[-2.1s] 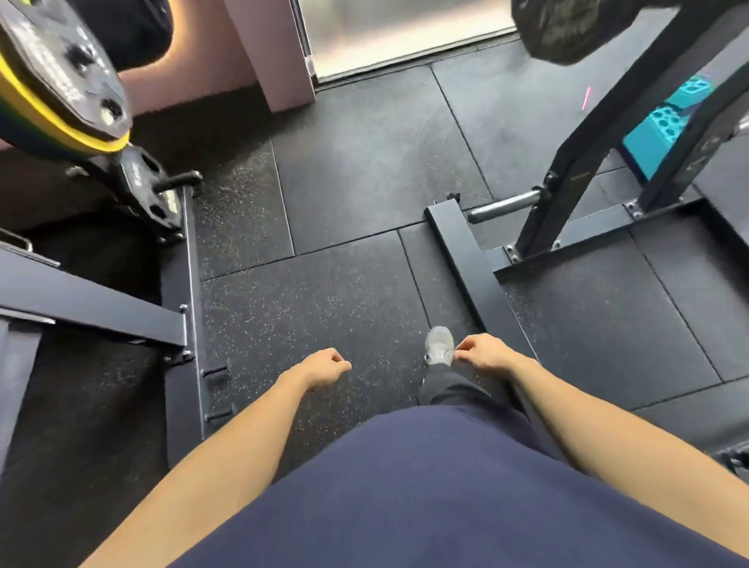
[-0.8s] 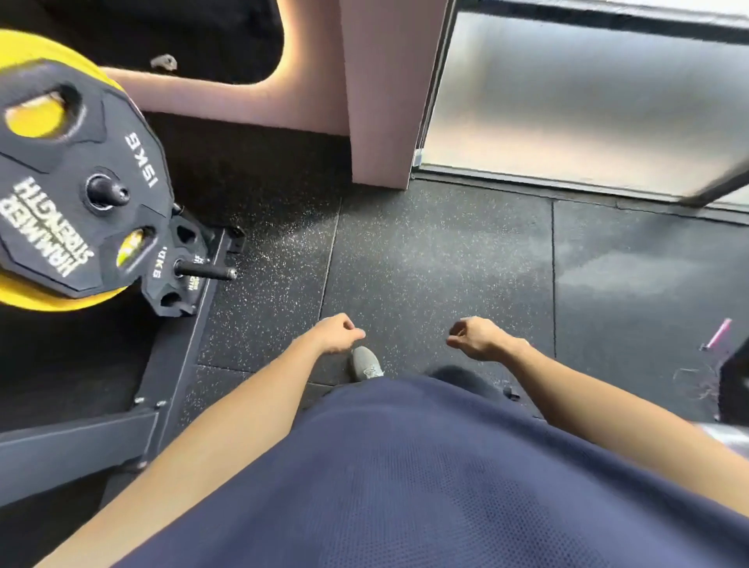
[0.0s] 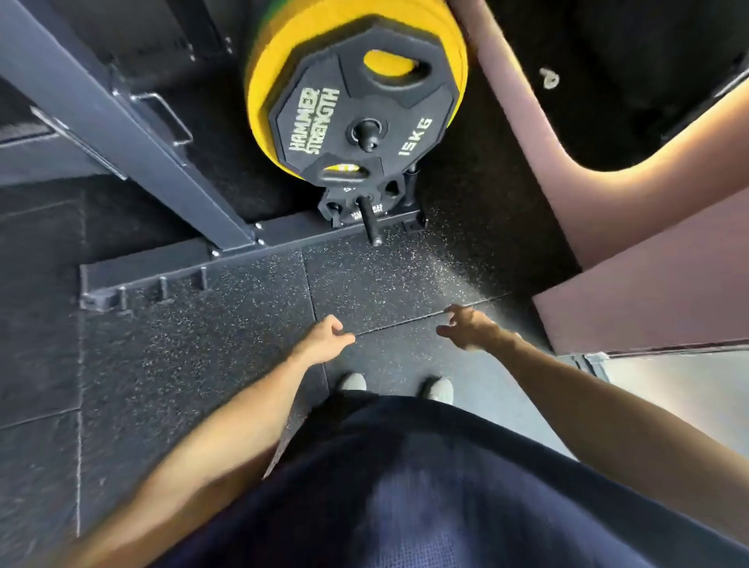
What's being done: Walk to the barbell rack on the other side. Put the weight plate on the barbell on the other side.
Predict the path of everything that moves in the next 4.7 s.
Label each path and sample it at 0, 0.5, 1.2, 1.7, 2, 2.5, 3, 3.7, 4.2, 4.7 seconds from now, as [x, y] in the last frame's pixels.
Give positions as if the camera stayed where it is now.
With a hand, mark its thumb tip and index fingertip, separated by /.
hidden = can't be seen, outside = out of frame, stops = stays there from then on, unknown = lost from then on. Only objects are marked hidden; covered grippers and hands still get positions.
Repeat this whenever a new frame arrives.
left hand: [354, 335]/[343, 328] [365, 215]/[346, 196] unknown
right hand: [437, 325]/[447, 307] [441, 224]/[449, 199] outside unknown

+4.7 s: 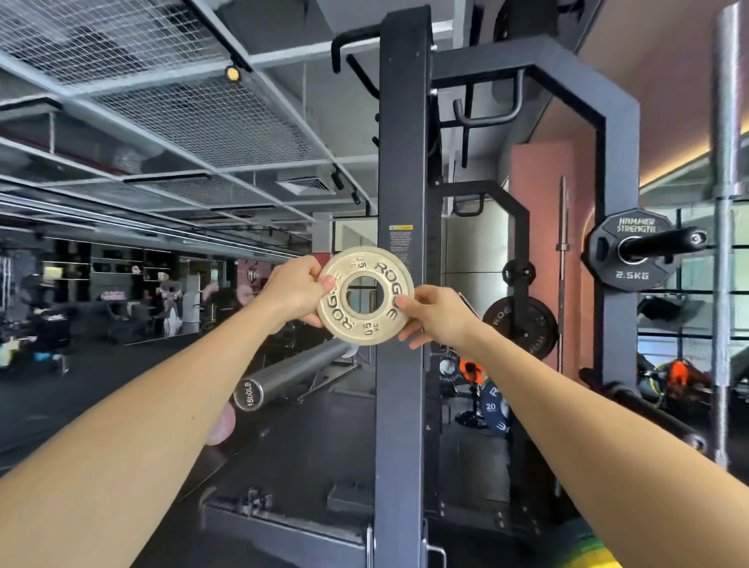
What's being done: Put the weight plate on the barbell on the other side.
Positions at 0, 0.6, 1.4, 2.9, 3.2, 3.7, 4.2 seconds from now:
small cream Rogue weight plate: [365, 295] [310, 296] [227, 378] [330, 352] [343, 343] stops
left hand: [330, 279]/[325, 288] [281, 285]/[277, 291] [194, 363]/[194, 368] [308, 346]/[310, 343] [324, 341]/[326, 338] [329, 338]/[331, 336] [269, 369]/[267, 361]
right hand: [397, 298]/[398, 310] [335, 298]/[338, 310] [242, 382]/[252, 393] [343, 355]/[342, 361] [354, 345]/[356, 352] [357, 344]/[360, 351] [302, 386]/[316, 378]

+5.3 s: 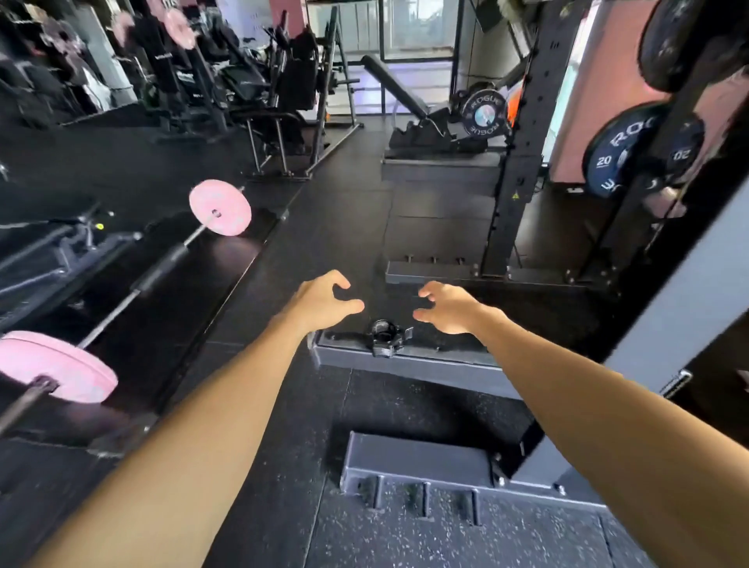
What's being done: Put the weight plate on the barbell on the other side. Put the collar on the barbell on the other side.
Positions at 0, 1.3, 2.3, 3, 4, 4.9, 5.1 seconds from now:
black barbell collar: [387, 337] [392, 377] hidden hidden hidden outside outside
left hand: [367, 308]/[354, 291] [369, 410]/[365, 386] unknown
right hand: [416, 314]/[423, 296] [422, 382]/[445, 379] unknown

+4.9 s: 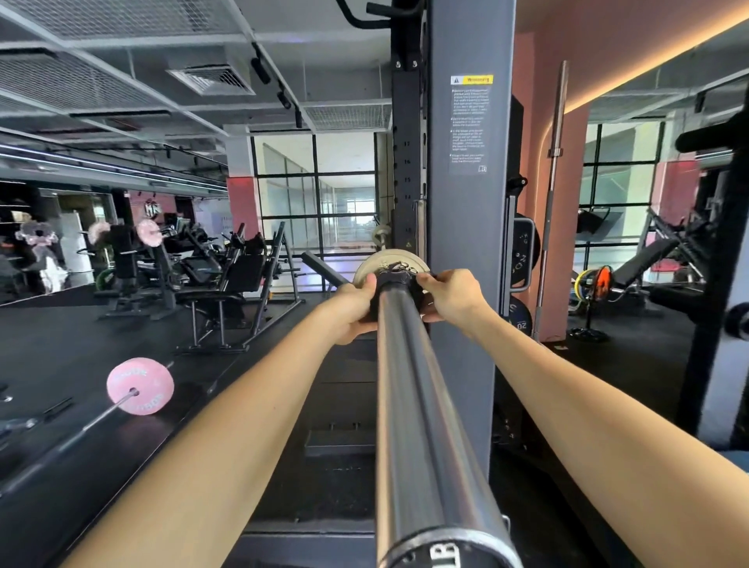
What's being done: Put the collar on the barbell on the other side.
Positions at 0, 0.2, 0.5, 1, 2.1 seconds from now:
left hand: [372, 272]/[373, 290] [377, 273]/[379, 290] [380, 273]/[384, 291] [396, 244]/[406, 290] [385, 258]/[381, 291]
right hand: [419, 276]/[421, 296] [412, 264]/[407, 264] [401, 250]/[395, 261] [411, 274]/[419, 290] [410, 271]/[419, 292]

